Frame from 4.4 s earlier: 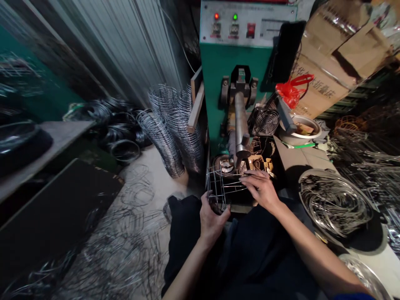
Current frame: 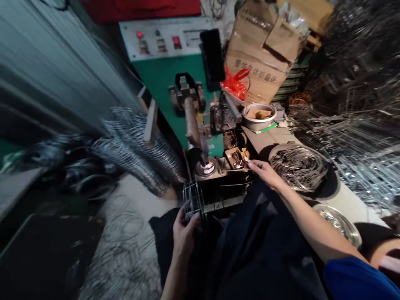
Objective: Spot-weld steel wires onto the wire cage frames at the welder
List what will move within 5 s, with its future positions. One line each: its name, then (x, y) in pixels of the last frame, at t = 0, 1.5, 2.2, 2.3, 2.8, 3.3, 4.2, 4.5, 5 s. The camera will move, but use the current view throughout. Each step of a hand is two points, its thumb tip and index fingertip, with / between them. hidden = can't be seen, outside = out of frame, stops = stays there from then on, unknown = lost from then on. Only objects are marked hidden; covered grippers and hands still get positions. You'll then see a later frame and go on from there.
wire cage frame: (199, 203) (205, 185) (204, 176) (204, 176) (205, 175) (206, 171) (202, 176) (200, 184) (202, 189)
curved steel wire: (233, 172) (215, 177) (214, 170) (214, 169) (213, 167) (215, 165) hidden hidden hidden
curved steel wire: hidden hidden hidden hidden hidden hidden hidden (292, 166) (243, 162)
left hand: (200, 214)/(190, 200) (203, 193)/(190, 183) (203, 184)/(192, 175) (203, 182)/(192, 174) (202, 179)/(192, 171) (202, 177)/(192, 170) (210, 179)/(200, 173) (207, 196)/(193, 186) (206, 201)/(194, 190)
right hand: (251, 163)/(252, 170) (222, 170)/(235, 173) (221, 163)/(234, 166) (220, 162)/(234, 165) (219, 159)/(233, 161) (219, 158)/(231, 161) (282, 178)/(285, 177) (292, 164)/(293, 165) (259, 149)/(259, 158)

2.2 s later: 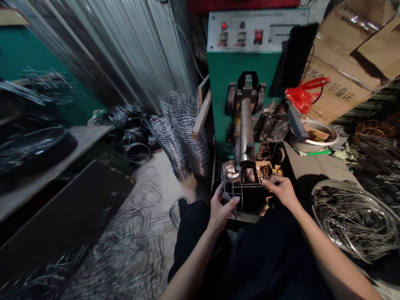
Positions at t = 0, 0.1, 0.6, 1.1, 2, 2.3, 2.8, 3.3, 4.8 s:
wire cage frame: (239, 188) (239, 188) (240, 187) (242, 184) (238, 187) (232, 195) (234, 202) (238, 204) (241, 193)
curved steel wire: hidden hidden hidden hidden hidden (350, 217) (291, 191) (253, 193) (255, 189)
left hand: (238, 197)/(225, 181) (238, 196)/(226, 180) (238, 191)/(226, 176) (238, 190)/(227, 176) (247, 195)/(235, 183) (238, 213)/(224, 193) (237, 220)/(224, 198) (236, 220)/(223, 199) (239, 202)/(227, 186)
right hand: (262, 180)/(276, 190) (262, 179)/(276, 188) (262, 176)/(277, 184) (262, 174)/(274, 183) (325, 223)/(328, 224) (353, 215)/(351, 215) (323, 185)/(314, 193) (270, 191)/(283, 201) (268, 178)/(281, 187)

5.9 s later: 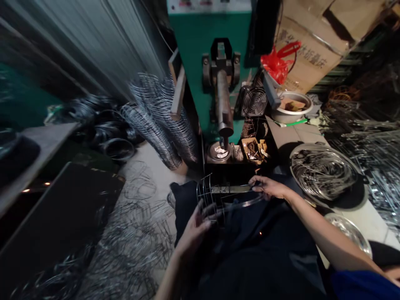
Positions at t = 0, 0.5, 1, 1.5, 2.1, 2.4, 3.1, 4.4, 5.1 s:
wire cage frame: (222, 200) (226, 175) (226, 164) (225, 162) (227, 162) (228, 162) (224, 158) (239, 223) (241, 206)
left hand: (207, 219)/(202, 195) (218, 190)/(209, 176) (222, 175)/(209, 163) (223, 170)/(210, 159) (223, 167)/(212, 157) (223, 168)/(212, 159) (220, 160)/(210, 152) (226, 185)/(228, 178) (218, 165)/(221, 164)
right hand: (252, 187)/(250, 183) (251, 167)/(259, 171) (245, 150)/(257, 154) (244, 146)/(257, 149) (252, 143)/(257, 147) (247, 152)/(252, 158) (241, 146)/(248, 151) (246, 184)/(242, 176) (240, 160)/(238, 160)

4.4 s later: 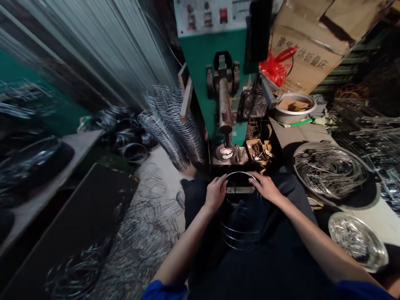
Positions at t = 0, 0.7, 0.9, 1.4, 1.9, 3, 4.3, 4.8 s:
wire cage frame: (241, 212) (242, 197) (240, 194) (241, 193) (241, 192) (242, 189) (226, 173) (221, 167)
left hand: (228, 178)/(230, 172) (220, 159)/(223, 159) (217, 156)/(220, 158) (215, 153)/(218, 157) (215, 152)/(218, 157) (214, 179)/(218, 175) (227, 191)/(216, 186) (222, 185)/(213, 180)
right hand: (247, 177)/(243, 171) (241, 155)/(240, 156) (238, 151)/(235, 152) (236, 148)/(235, 151) (235, 147)/(237, 153) (259, 157)/(254, 154) (316, 181)/(314, 180) (239, 163)/(231, 161)

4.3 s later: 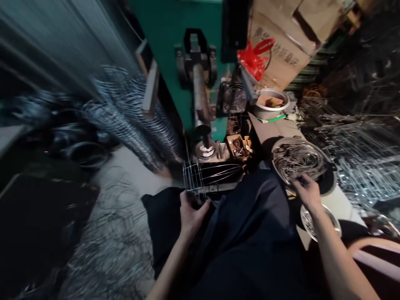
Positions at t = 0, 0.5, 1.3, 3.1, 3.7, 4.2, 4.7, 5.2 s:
wire cage frame: (205, 179) (200, 173) (188, 160) hidden hidden hidden hidden hidden
small metal tab: hidden (217, 160) (207, 147) hidden hidden hidden hidden hidden
left hand: (207, 200)/(194, 195) (202, 194)/(190, 189) (195, 182)/(182, 180) (225, 222)/(225, 211) (189, 188)/(185, 182) (168, 190)/(162, 192) stops
right hand: (292, 179)/(290, 178) (219, 168)/(211, 166) (207, 155)/(202, 155) (316, 219)/(324, 226) (251, 160)/(249, 157) (228, 177)/(228, 174) unknown

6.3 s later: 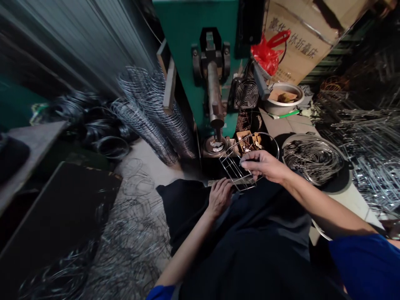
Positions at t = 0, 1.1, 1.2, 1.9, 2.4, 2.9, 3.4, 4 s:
wire cage frame: (246, 163) (225, 180) (222, 178) (215, 167) (206, 156) (204, 152) (202, 152) (206, 156)
left hand: (232, 191)/(234, 185) (215, 179)/(216, 184) (213, 178)/(214, 182) (204, 168)/(208, 172) (193, 158)/(199, 161) (190, 154)/(196, 157) (189, 152)/(195, 155) (191, 155)/(196, 153)
right hand: (242, 166)/(242, 165) (248, 175)/(243, 175) (244, 176)/(240, 176) (238, 163)/(227, 163) (224, 151)/(219, 151) (222, 148)/(217, 148) (222, 147)/(217, 146) (230, 143)/(228, 144)

